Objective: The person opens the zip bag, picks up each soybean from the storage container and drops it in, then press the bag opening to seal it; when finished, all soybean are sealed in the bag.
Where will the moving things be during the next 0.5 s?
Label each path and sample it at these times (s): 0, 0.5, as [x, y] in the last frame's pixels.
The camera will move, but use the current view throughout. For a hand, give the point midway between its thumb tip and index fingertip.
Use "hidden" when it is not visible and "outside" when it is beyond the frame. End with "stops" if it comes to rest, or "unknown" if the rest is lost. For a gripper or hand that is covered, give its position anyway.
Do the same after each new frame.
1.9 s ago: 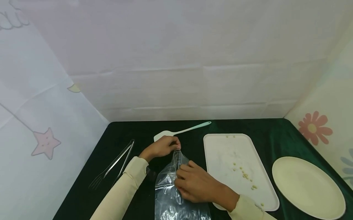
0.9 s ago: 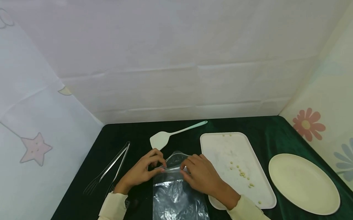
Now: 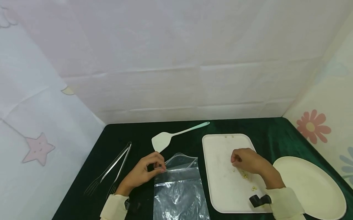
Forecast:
yellow soybean: [232, 163] [221, 145]
right hand: [228, 162] [219, 147]

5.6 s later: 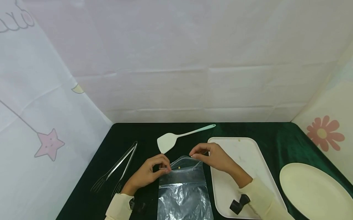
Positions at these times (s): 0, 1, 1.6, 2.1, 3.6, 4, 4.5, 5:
yellow soybean: [239, 141] hidden hidden hidden [209, 144] [200, 149] [187, 168] [187, 168]

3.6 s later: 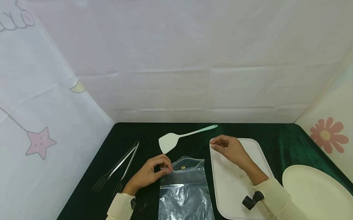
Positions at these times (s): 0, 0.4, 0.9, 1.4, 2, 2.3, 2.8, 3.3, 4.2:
yellow soybean: [211, 145] [201, 149] [188, 168] stops
yellow soybean: hidden hidden hidden hidden hidden hidden [228, 164] [214, 154] [195, 157]
right hand: [207, 145] [198, 150] [190, 157] [201, 152] [228, 164] [235, 176] [226, 166] [212, 156] [192, 158]

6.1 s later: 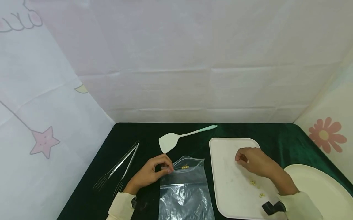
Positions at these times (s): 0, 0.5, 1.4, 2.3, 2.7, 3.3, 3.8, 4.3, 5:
yellow soybean: [236, 160] [224, 149] [199, 156] [190, 167] stops
yellow soybean: hidden hidden hidden hidden hidden [240, 164] [219, 152] [198, 156] [192, 166]
right hand: [234, 161] [221, 151] [196, 157] [216, 158] [240, 171] [236, 165] [216, 154] [195, 157] [203, 159]

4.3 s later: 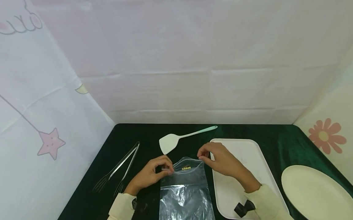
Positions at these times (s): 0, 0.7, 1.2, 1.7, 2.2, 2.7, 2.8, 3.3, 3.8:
yellow soybean: [199, 157] [192, 167] [192, 167] [192, 167] [192, 167] [192, 167] [192, 167] [192, 167] hidden
yellow soybean: hidden hidden hidden hidden [237, 167] [217, 155] [212, 154] [190, 159] hidden
right hand: [195, 158] [204, 160] [237, 171] [244, 180] [234, 168] [214, 157] [209, 156] [186, 161] [176, 165]

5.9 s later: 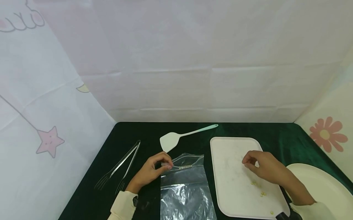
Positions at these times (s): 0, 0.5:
yellow soybean: [243, 163] [223, 150]
right hand: [240, 165] [221, 152]

